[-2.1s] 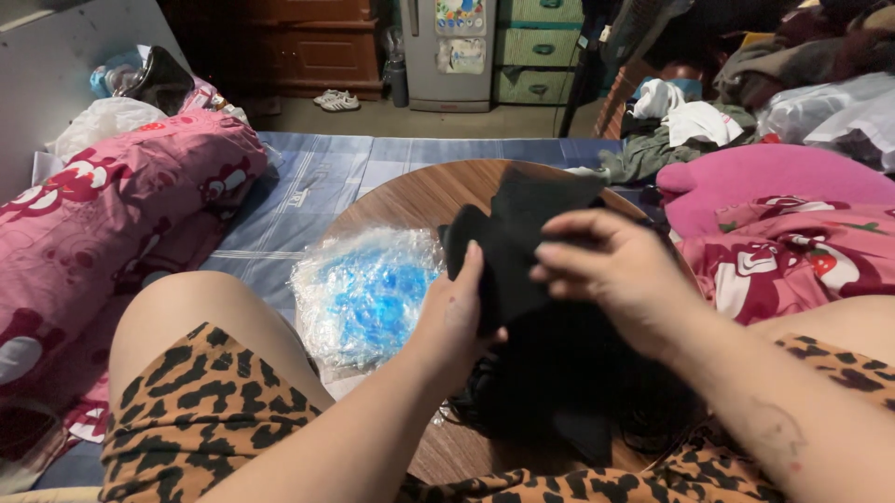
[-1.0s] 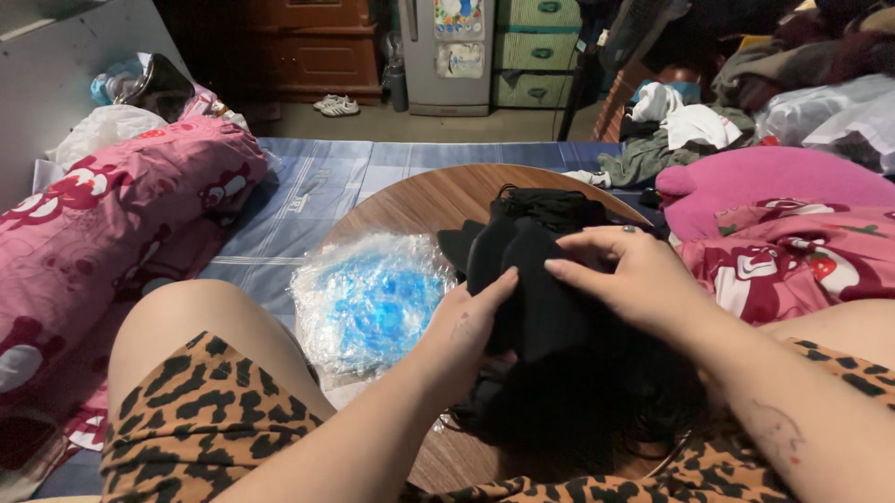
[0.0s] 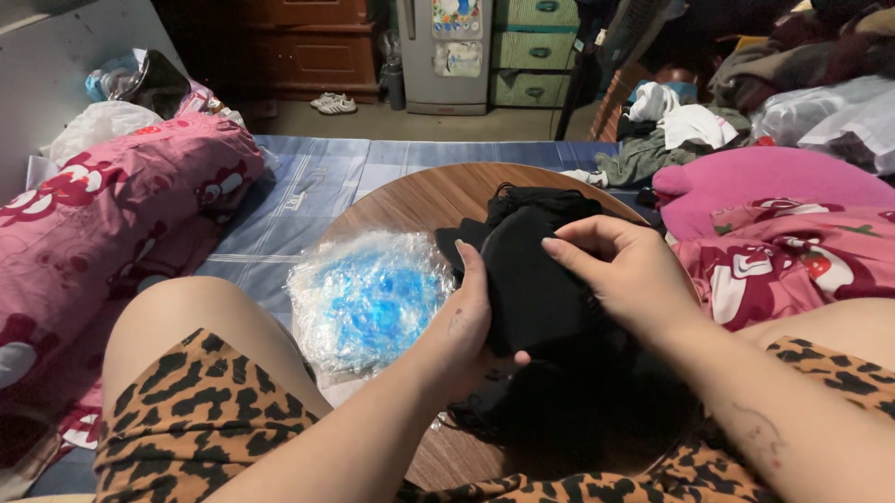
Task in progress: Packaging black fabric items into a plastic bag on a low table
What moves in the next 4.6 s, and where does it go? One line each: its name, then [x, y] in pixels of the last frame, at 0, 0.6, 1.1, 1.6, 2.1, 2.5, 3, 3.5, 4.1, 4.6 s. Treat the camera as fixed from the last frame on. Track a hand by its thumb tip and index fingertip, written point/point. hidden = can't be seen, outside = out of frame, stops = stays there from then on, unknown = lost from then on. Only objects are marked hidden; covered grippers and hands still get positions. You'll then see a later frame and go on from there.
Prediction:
stack of black fabric masks: [529, 286] [537, 286] [537, 292] [536, 300] [534, 288] [495, 266] [505, 275] [509, 281] [520, 282] [535, 289]
black fabric mask: hidden hidden hidden hidden hidden hidden hidden [565, 257] [562, 244] [596, 170]
left hand: [458, 224]/[507, 274] [534, 265]/[535, 289] [541, 272]/[545, 303] [557, 298]/[547, 331] [528, 263]/[530, 303] [467, 238]/[484, 276] [475, 244]/[488, 284] [486, 257]/[497, 298] [505, 261]/[509, 297] [513, 268]/[534, 302]
right hand: [551, 251]/[555, 237] [549, 253]/[555, 239] [541, 250]/[537, 228] [538, 266]/[518, 248] [550, 277]/[542, 223] [563, 268]/[559, 259] [589, 263]/[602, 244] [579, 283]/[600, 260] [586, 236]/[591, 240] [641, 188]/[650, 182]

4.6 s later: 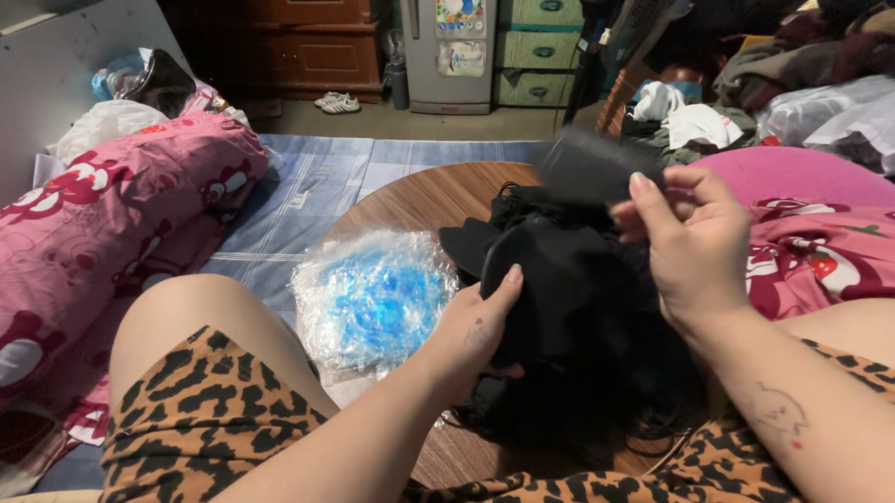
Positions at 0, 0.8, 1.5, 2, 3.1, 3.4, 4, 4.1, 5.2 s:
stack of black fabric masks: [534, 289] [484, 272] [516, 283] [512, 290] [536, 292] [540, 293] [544, 293] [539, 278] [549, 298]
black fabric mask: [594, 170] [529, 258] [561, 286] [575, 270] hidden hidden hidden hidden hidden
left hand: [512, 268]/[533, 302] [487, 245]/[498, 280] [539, 271]/[540, 304] [516, 262]/[536, 305] [525, 255]/[538, 298] [541, 276]/[541, 314] [548, 278]/[544, 317] [533, 264]/[533, 301] [549, 279]/[541, 316]
right hand: [640, 189]/[648, 183] [516, 310]/[525, 339] [567, 261]/[573, 235] [600, 220]/[589, 215] [544, 264]/[548, 248] [546, 246]/[549, 226] [547, 264]/[539, 248] [546, 288]/[547, 258] [579, 269]/[595, 244]

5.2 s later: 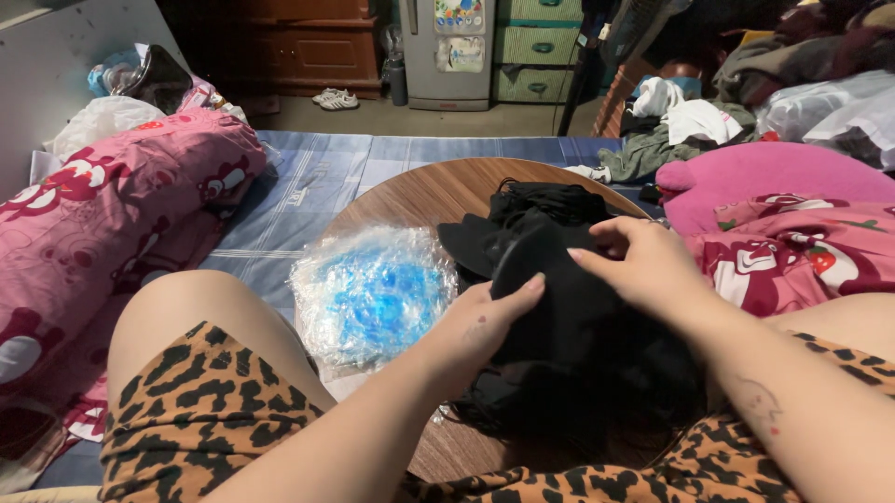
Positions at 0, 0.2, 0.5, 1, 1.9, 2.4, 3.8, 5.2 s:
stack of black fabric masks: [548, 291] [551, 294] [554, 296] [557, 297] [562, 308] [549, 291] [520, 283] [542, 285]
black fabric mask: hidden hidden hidden [581, 241] [556, 209] [606, 166] [559, 284] hidden
left hand: [548, 271]/[540, 309] [550, 277]/[543, 320] [553, 282]/[544, 323] [557, 289]/[543, 330] [565, 298]/[552, 335] [535, 274]/[548, 310] [529, 253]/[533, 290] [543, 273]/[539, 299]
right hand: [578, 262]/[595, 236] [581, 267]/[598, 234] [580, 268]/[599, 231] [581, 264]/[604, 234] [594, 200]/[601, 207] [614, 200]/[619, 173] [571, 241]/[573, 233] [544, 248]/[555, 232]

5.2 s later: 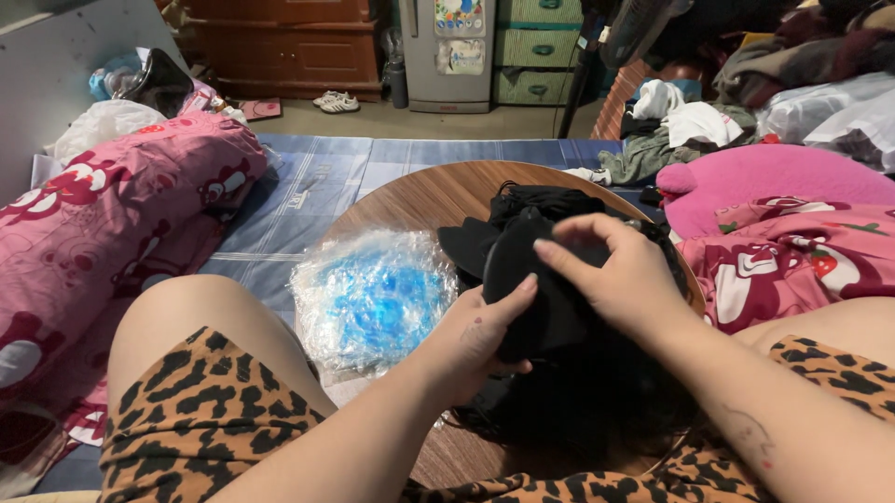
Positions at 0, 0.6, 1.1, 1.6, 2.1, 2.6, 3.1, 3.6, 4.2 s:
stack of black fabric masks: [540, 289] [531, 293] [532, 284] [517, 267] [541, 276] [535, 281] [532, 287] stops
clear plastic bag with blue print: hidden hidden hidden hidden [370, 296] [386, 299] [389, 305] stops
left hand: [541, 278]/[538, 304] [550, 307]/[536, 333] [535, 275]/[527, 312] [502, 242]/[504, 286] [444, 243]/[485, 289] [374, 297]/[362, 303] [376, 297]/[371, 311] [384, 293]/[369, 311] [364, 259]/[368, 277]
right hand: [542, 253]/[553, 236] [519, 264]/[501, 237] [538, 280]/[538, 215] [579, 290]/[567, 253] [549, 269]/[546, 258] [545, 275]/[545, 269] [539, 285]/[540, 281] stops

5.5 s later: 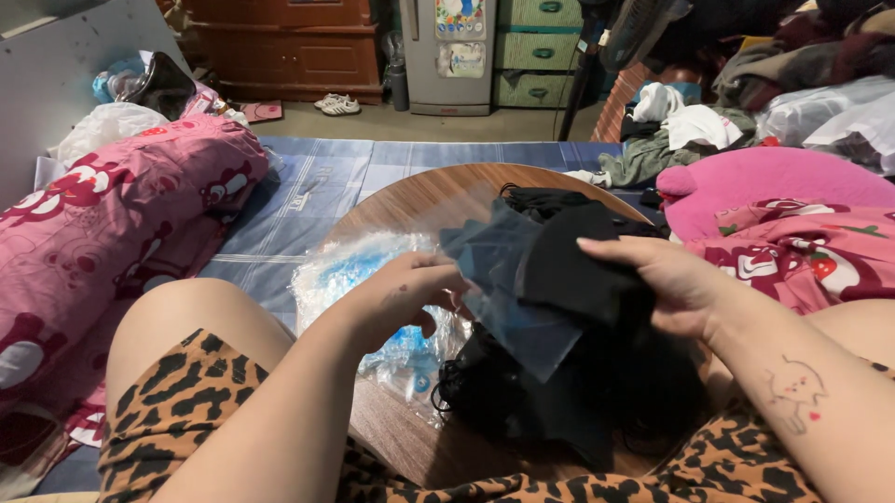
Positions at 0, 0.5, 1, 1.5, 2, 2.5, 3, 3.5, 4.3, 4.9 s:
stack of black fabric masks: [576, 268] [572, 262] [543, 271] [528, 316] [531, 317] [534, 320] [544, 312] [556, 292] [530, 252] [533, 258]
clear plastic bag with blue print: [506, 286] [493, 286] [403, 257] [507, 245] [523, 243] [496, 240] [491, 227] [507, 236] [530, 240] [544, 253]
left hand: [464, 285]/[459, 303] [423, 236]/[451, 254] [398, 202]/[409, 191] [490, 267]/[502, 268] [499, 269]/[512, 249] [504, 269]/[518, 258] [507, 267]/[523, 240] [543, 288]/[550, 252] [578, 298]/[590, 261] [621, 333]/[639, 298]
right hand: [589, 243]/[583, 251] [582, 245]/[582, 249] [555, 269]/[554, 252] [531, 314]/[512, 264] [532, 314]/[519, 259] [530, 322]/[519, 273] [543, 271]/[539, 269] [554, 243]/[553, 252] [554, 249]/[539, 250] [570, 254]/[566, 259]

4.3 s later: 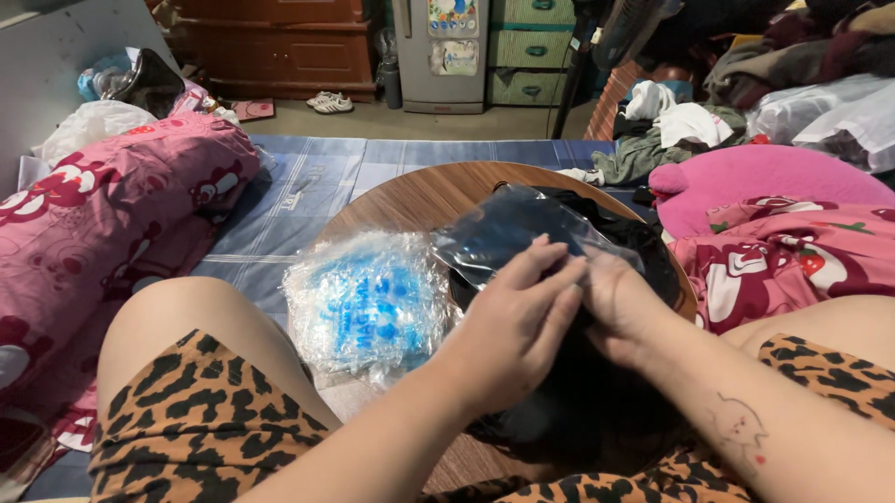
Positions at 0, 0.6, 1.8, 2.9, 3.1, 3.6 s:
stack of black fabric masks: [524, 251] [528, 258] [541, 292] [550, 250] [577, 245] [544, 267]
clear plastic bag with blue print: [524, 240] [538, 253] [562, 292] [558, 240] [577, 238] [544, 291]
left hand: [572, 299]/[584, 261] [615, 334]/[634, 298] [511, 264]/[504, 283] [525, 281]/[533, 282] [503, 257]/[519, 267] [515, 273]/[513, 286]
right hand: [548, 249]/[534, 250] [565, 253]/[561, 258] [537, 267]/[544, 279] [586, 232]/[568, 236] [613, 219]/[597, 220] [579, 235]/[568, 266]

